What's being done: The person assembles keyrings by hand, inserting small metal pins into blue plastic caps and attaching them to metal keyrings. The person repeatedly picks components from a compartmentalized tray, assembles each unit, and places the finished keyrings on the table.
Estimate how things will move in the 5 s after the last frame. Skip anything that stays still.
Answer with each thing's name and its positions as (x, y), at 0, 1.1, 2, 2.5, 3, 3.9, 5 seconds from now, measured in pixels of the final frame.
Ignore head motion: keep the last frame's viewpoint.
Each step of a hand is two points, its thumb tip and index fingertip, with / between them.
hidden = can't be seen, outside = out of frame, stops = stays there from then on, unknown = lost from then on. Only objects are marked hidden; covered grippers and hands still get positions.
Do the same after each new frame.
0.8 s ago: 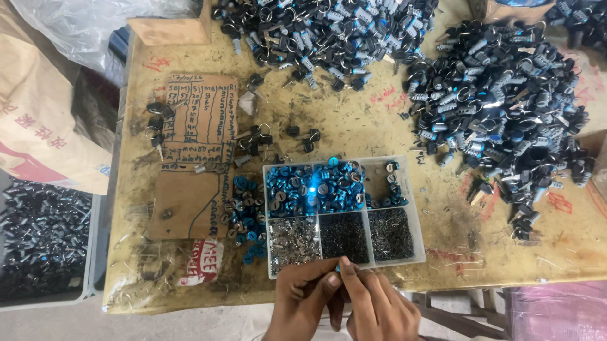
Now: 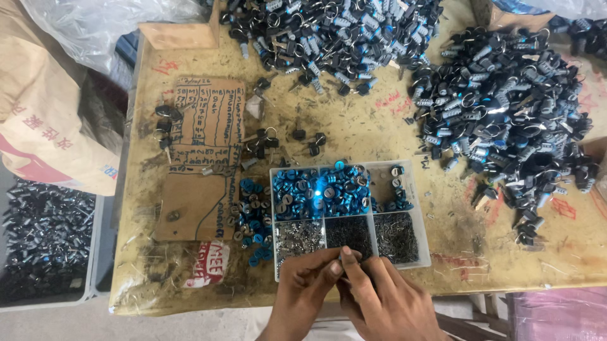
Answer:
small metal lock cylinder: (340, 262) (331, 251) (333, 274) (331, 268) (334, 268) (325, 270) (333, 280)
blue cap with silver face: hidden (331, 247) (337, 275) (375, 263) (376, 271) hidden hidden
slim dark hand tool: hidden hidden hidden (405, 261) (405, 266) hidden (371, 295)
left hand: (338, 262)/(351, 254) (332, 260)/(338, 244) (332, 278)/(343, 264) (331, 273)/(341, 262) (334, 271)/(343, 261) (327, 273)/(338, 264) (328, 279)/(327, 274)
right hand: (346, 286)/(350, 247) (330, 281)/(344, 239) (348, 289)/(337, 259) (384, 261)/(371, 265) (385, 271)/(375, 269) (329, 238)/(307, 225) (344, 288)/(351, 272)

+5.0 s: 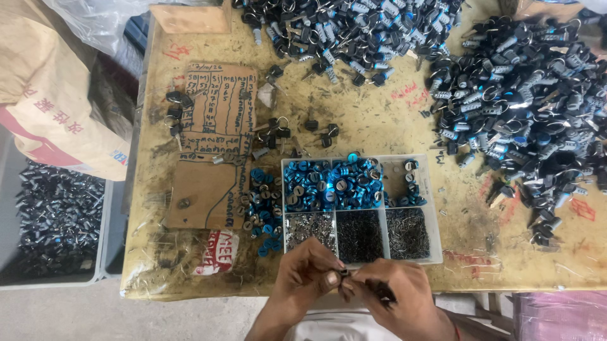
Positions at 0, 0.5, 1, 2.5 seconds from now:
small metal lock cylinder: (343, 274) (348, 273) (356, 273) (347, 271)
left hand: (338, 273)/(337, 268) (337, 271)/(343, 263) (344, 271)/(352, 267) (337, 269)/(344, 265)
right hand: (354, 282)/(362, 267) (469, 205)/(471, 184) (485, 168)/(482, 161) (458, 199)/(461, 186)

